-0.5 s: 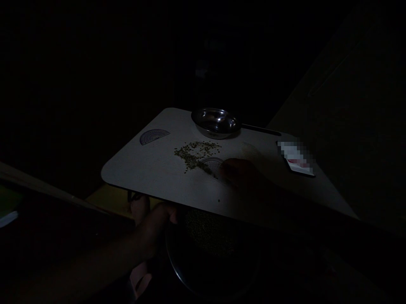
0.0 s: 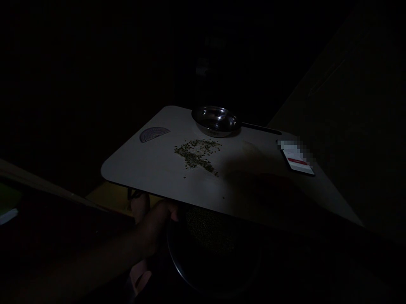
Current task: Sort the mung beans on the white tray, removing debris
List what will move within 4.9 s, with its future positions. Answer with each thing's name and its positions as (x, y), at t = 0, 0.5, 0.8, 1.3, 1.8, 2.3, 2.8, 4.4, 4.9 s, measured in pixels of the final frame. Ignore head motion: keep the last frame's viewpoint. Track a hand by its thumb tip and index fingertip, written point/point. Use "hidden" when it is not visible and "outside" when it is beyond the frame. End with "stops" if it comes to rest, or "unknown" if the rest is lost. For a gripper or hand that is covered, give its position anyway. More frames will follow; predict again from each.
clear plastic protractor: (212, 173) (209, 182) (204, 169) (197, 163) (185, 190) (214, 157) (207, 158) (211, 180) (213, 178)
large steel pot of mung beans: (214, 248) (202, 240) (198, 243) (194, 242) (191, 236) (204, 243) (201, 242) (208, 245) (202, 243)
left hand: (179, 216)/(175, 218) (168, 217)/(167, 213) (163, 218)/(165, 212) (159, 219)/(160, 211) (158, 216)/(158, 210) (169, 217)/(169, 213) (167, 218)/(167, 210) (173, 217)/(170, 214) unknown
right hand: (254, 184)/(246, 187) (222, 186)/(221, 194) (213, 175)/(215, 182) (205, 169)/(210, 178) (197, 189)/(197, 195) (223, 159)/(225, 167) (215, 158)/(220, 166) (226, 181)/(223, 186) (229, 183)/(227, 188)

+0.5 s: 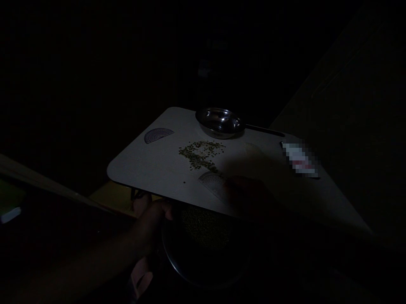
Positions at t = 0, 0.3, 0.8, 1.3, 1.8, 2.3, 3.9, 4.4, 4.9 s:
clear plastic protractor: (213, 183) (208, 170) (201, 164) (189, 191) (218, 159) (211, 159) (215, 181) (217, 179) (208, 172)
large steel pot of mung beans: (207, 241) (203, 244) (199, 243) (196, 237) (209, 244) (206, 243) (213, 246) (207, 244) (202, 242)
left hand: (173, 218)/(171, 214) (168, 218)/(170, 213) (164, 219)/(165, 212) (163, 217)/(163, 211) (174, 218)/(174, 214) (172, 218)/(172, 210) (178, 218)/(175, 215) unknown
right hand: (226, 187)/(226, 196) (217, 177)/(219, 183) (209, 170)/(214, 179) (202, 190)/(202, 196) (227, 160)/(229, 169) (219, 159)/(224, 168) (230, 182)/(227, 187) (234, 184)/(231, 189) (220, 180)/(220, 186)

